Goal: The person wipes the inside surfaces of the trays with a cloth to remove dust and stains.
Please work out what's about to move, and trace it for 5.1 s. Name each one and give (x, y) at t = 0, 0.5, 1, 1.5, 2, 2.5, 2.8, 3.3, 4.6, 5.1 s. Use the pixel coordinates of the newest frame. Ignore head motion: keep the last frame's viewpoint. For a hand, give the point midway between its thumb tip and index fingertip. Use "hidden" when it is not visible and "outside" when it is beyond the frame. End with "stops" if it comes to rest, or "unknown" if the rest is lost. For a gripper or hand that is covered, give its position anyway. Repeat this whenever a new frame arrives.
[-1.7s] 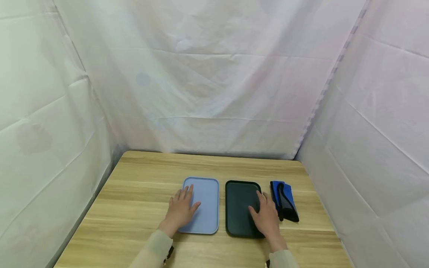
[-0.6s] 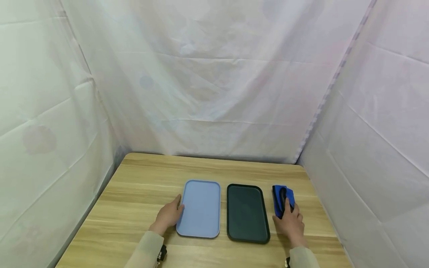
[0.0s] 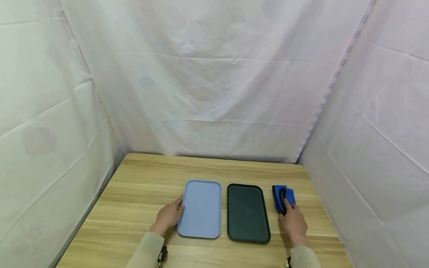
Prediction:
blue cloth with black edging: (284, 201) (284, 199) (285, 199) (284, 202) (279, 204) (271, 202) (265, 202) (255, 201) (223, 197) (214, 195)
right hand: (285, 208) (288, 207) (290, 208) (290, 210) (285, 213) (277, 211) (271, 209) (261, 208) (228, 203) (215, 199)

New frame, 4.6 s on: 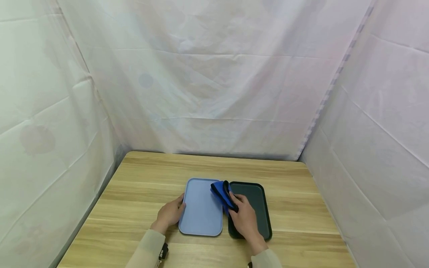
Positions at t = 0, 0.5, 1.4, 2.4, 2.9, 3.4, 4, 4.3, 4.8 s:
blue cloth with black edging: (224, 196) (215, 193) (214, 192) (213, 190) (210, 190) (207, 189) (203, 189) (201, 189) (199, 190)
right hand: (229, 202) (216, 198) (209, 199) (207, 195) (204, 196) (200, 196) (197, 196) (195, 195) (193, 197)

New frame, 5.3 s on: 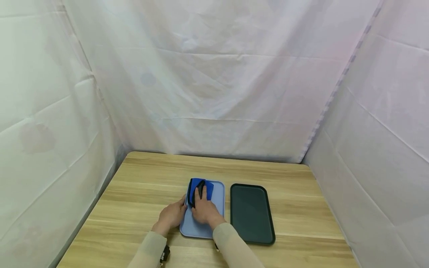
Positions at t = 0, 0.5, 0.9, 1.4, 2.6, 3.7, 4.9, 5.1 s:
blue cloth with black edging: (199, 192) (198, 193) (198, 194) (197, 197) (196, 203) (197, 204) (201, 206) (203, 206)
right hand: (193, 199) (189, 201) (189, 203) (187, 206) (186, 213) (188, 215) (194, 219) (195, 219)

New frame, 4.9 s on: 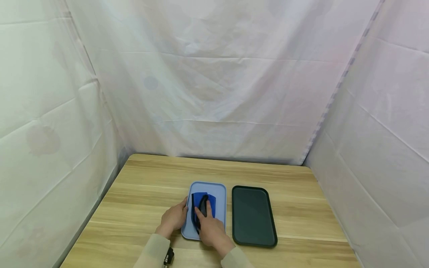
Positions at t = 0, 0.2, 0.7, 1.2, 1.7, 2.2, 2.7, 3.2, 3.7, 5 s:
blue cloth with black edging: (203, 208) (204, 208) (208, 208) (211, 209) (213, 209) (213, 207) (213, 204) (213, 201) (214, 198) (211, 196)
right hand: (196, 221) (197, 220) (200, 221) (203, 221) (205, 221) (205, 218) (205, 215) (205, 211) (205, 208) (203, 205)

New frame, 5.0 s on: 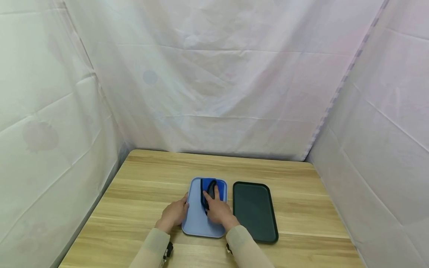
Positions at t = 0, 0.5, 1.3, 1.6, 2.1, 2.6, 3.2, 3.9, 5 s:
blue cloth with black edging: (212, 193) (208, 192) (204, 191) (203, 191) (201, 191) (201, 191) (201, 193) (201, 195) (200, 199)
right hand: (204, 202) (200, 201) (195, 199) (194, 199) (192, 199) (192, 200) (192, 203) (191, 206) (190, 211)

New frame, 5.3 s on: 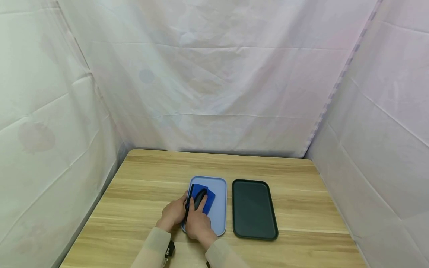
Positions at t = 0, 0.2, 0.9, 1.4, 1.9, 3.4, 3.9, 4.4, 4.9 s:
blue cloth with black edging: (200, 199) (200, 199) (199, 201) (199, 202) (202, 203) (211, 203) (213, 204) (213, 202) (213, 199)
right hand: (189, 211) (189, 211) (190, 215) (191, 216) (193, 217) (202, 217) (204, 217) (204, 216) (204, 211)

